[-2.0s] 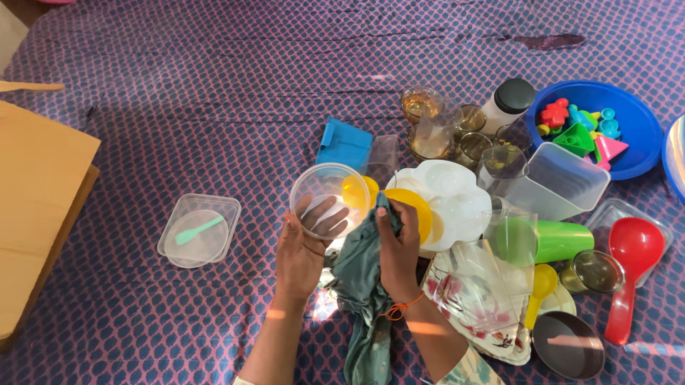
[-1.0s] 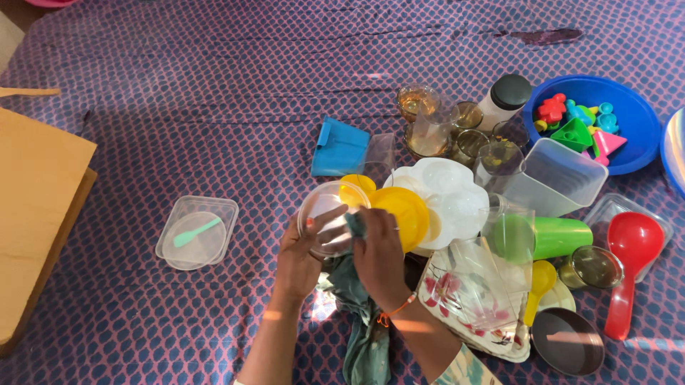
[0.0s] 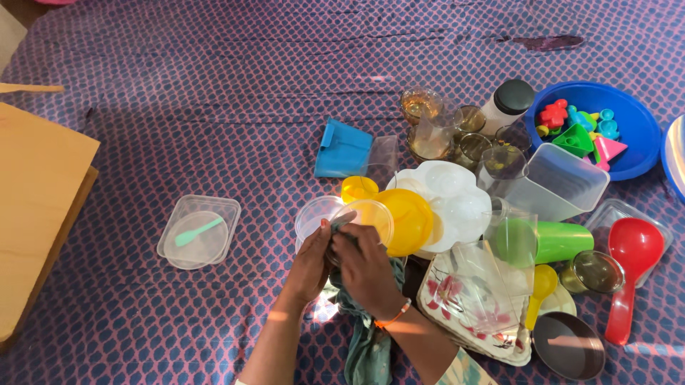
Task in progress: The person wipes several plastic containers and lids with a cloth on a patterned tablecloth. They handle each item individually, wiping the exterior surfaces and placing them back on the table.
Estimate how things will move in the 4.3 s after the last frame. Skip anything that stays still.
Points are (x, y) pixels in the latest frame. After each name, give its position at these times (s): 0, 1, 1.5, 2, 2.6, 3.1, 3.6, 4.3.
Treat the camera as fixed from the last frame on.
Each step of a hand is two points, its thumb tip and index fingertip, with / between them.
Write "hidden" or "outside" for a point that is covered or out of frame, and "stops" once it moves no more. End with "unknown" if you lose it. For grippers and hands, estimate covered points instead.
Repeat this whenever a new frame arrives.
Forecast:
grey-green cloth: (364, 321) (359, 300) (360, 300) (362, 319) (356, 288) (356, 302) (359, 289) (362, 321)
round clear plastic lid: (360, 231) (348, 222) (348, 219) (327, 207) (328, 211) (358, 207) (356, 214) (365, 221)
left hand: (323, 223)/(351, 216) (310, 218)/(342, 202) (307, 215)/(338, 200) (275, 214)/(313, 191) (301, 215)/(308, 196) (336, 232)/(339, 211) (324, 226)/(341, 213) (328, 229)/(341, 218)
right hand: (345, 250)/(338, 233) (366, 227)/(367, 213) (362, 230)/(361, 215) (328, 255)/(329, 232) (349, 242)/(357, 224) (353, 229)/(368, 208) (377, 222)/(383, 194) (344, 245)/(334, 221)

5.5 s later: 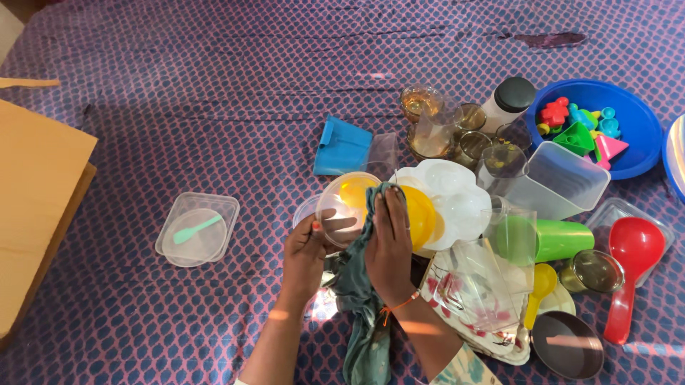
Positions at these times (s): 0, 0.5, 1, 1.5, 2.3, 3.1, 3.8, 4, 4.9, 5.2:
grey-green cloth: (358, 287) (346, 292) (375, 270) (335, 279) (357, 300) (361, 348) (358, 310) (361, 316) (355, 291) (365, 223)
round clear plastic lid: (350, 210) (258, 179) (199, 232) (194, 233) stops
round clear plastic lid: (321, 218) (321, 218) (321, 218) (321, 218) (318, 224) (350, 246) (360, 236) (362, 235) (348, 218) (349, 206)
left hand: (317, 226)/(333, 217) (255, 224)/(246, 200) (205, 251)/(206, 235) (211, 250)/(201, 253) (328, 241)/(328, 242) (342, 268)/(339, 227) (327, 237)/(352, 214) (331, 235)/(356, 213) (315, 219)/(340, 201) (307, 214)/(336, 192)
right hand: (373, 228)/(374, 199) (352, 244)/(340, 221) (321, 263)/(303, 243) (263, 290)/(243, 275) (384, 259)/(378, 241) (349, 279)/(341, 258) (375, 250)/(369, 223) (377, 251)/(374, 222) (357, 239)/(352, 226) (341, 253)/(335, 239)

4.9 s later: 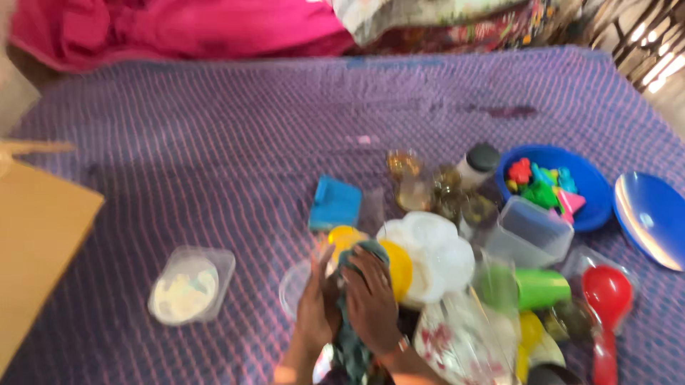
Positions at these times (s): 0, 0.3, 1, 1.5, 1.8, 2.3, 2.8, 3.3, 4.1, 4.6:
grey-green cloth: (349, 332) (358, 264) (346, 336) (356, 275) (352, 329) (349, 320) (348, 337) (349, 277) (347, 270) (348, 337)
round clear plastic lid: (342, 260) (342, 248) (362, 260) (346, 256) (350, 260) (336, 250) (326, 254) (331, 259) (336, 260) (337, 265)
left hand: (312, 261)/(334, 245) (304, 256)/(332, 235) (328, 261)/(346, 249) (305, 253)/(331, 232) (315, 256)/(345, 242) (290, 254)/(309, 236) (300, 254)/(313, 233) (288, 252)/(325, 235) (296, 252)/(328, 237) (307, 255)/(335, 241)
right hand: (351, 280)/(346, 267) (335, 294)/(330, 280) (348, 283)/(342, 269) (327, 298)/(320, 284) (369, 263)/(374, 251) (362, 274)/(374, 258) (338, 290)/(335, 269) (307, 311)/(306, 281) (331, 301)/(313, 279) (354, 280)/(349, 248)

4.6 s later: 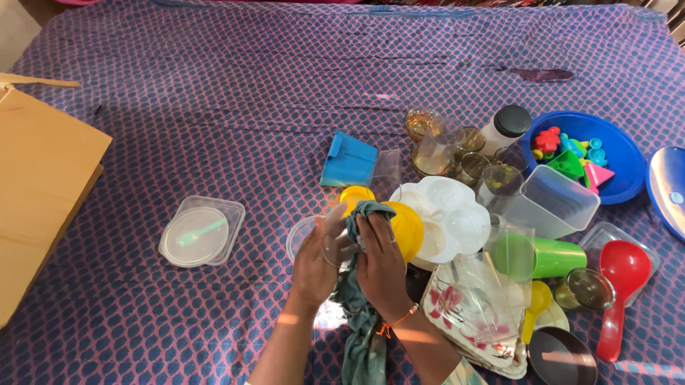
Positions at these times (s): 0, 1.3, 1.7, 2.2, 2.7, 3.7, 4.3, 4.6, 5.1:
grey-green cloth: (356, 305) (357, 231) (356, 311) (356, 235) (357, 237) (359, 314) (360, 323) (357, 242) (355, 305)
round clear plastic lid: (348, 233) (341, 225) (337, 225) (337, 224) (344, 229) (336, 226) (317, 220) (317, 219) (323, 216)
left hand: (316, 221)/(345, 208) (300, 218)/(340, 200) (295, 217)/(330, 197) (295, 216)/(329, 198) (303, 216)/(337, 203) (295, 215)/(328, 198) (274, 214)/(309, 195) (274, 216)/(307, 192) (269, 214)/(314, 198)
right hand: (363, 249)/(360, 216) (342, 264)/(329, 241) (359, 250)/(353, 221) (341, 272)/(324, 244) (334, 271)/(321, 248) (345, 258)/(333, 232) (349, 260)/(341, 228) (328, 273)/(320, 249) (353, 250)/(353, 232)

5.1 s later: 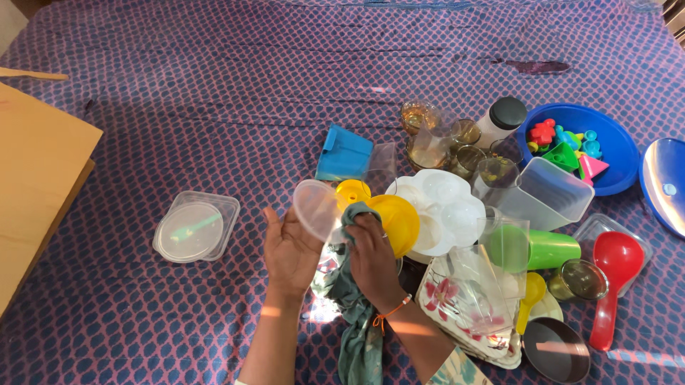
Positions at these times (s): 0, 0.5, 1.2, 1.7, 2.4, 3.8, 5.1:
grey-green cloth: (352, 299) (359, 277) (353, 289) (355, 287) (352, 296) (357, 292) (354, 298)
round clear plastic lid: (319, 211) (338, 199) (360, 218) (364, 220) (335, 191) (189, 233) (189, 233)
round clear plastic lid: (309, 236) (309, 236) (309, 236) (309, 236) (309, 236) (322, 242) (335, 238)
left hand: (265, 209)/(310, 193) (319, 217)/(327, 209) (329, 224)/(348, 217) (345, 239)/(356, 222) (322, 215)/(321, 197) (333, 269)/(338, 249) (302, 225)/(331, 210)
right hand: (350, 244)/(349, 226) (388, 218)/(400, 206) (369, 230)/(376, 202) (377, 224)/(386, 198) (361, 241)/(356, 211) (373, 232)/(372, 214) (360, 237)/(360, 212)

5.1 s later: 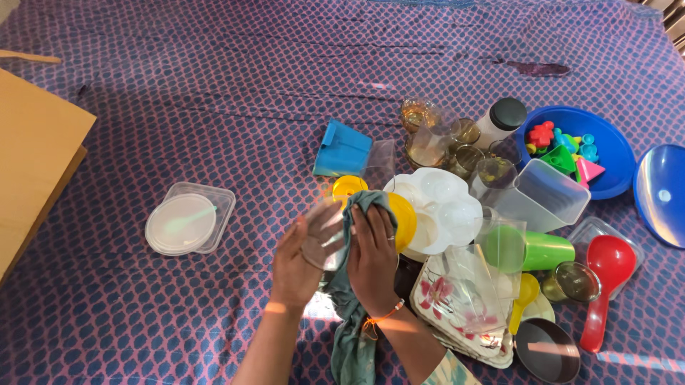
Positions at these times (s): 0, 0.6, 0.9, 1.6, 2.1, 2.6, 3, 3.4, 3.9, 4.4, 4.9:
grey-green cloth: (347, 294) (347, 302) (349, 242) (350, 246) (353, 237) (345, 294) (345, 289) (341, 238) (345, 294) (346, 305) (349, 314)
round clear plastic lid: (330, 233) (326, 229) (300, 219) (322, 228) (307, 223) (326, 236) (325, 222) (298, 215) (325, 224) (328, 227) (331, 228)
left hand: (297, 220)/(327, 205) (302, 221)/(320, 201) (267, 218)/(284, 194) (281, 214)/(321, 204) (266, 212)/(301, 195) (294, 220)/(324, 214) (281, 215)/(309, 206) (268, 211)/(292, 192) (302, 224)/(321, 196) (297, 218)/(323, 204) (286, 215)/(328, 201)
right hand: (355, 233)/(356, 208) (347, 242)/(341, 216) (311, 273)/(298, 251) (311, 277)/(299, 258) (327, 255)/(318, 232) (360, 231)/(367, 204) (354, 246)/(357, 232) (323, 264)/(309, 254) (354, 237)/(353, 213) (347, 238)/(345, 215) (327, 257)/(312, 230)

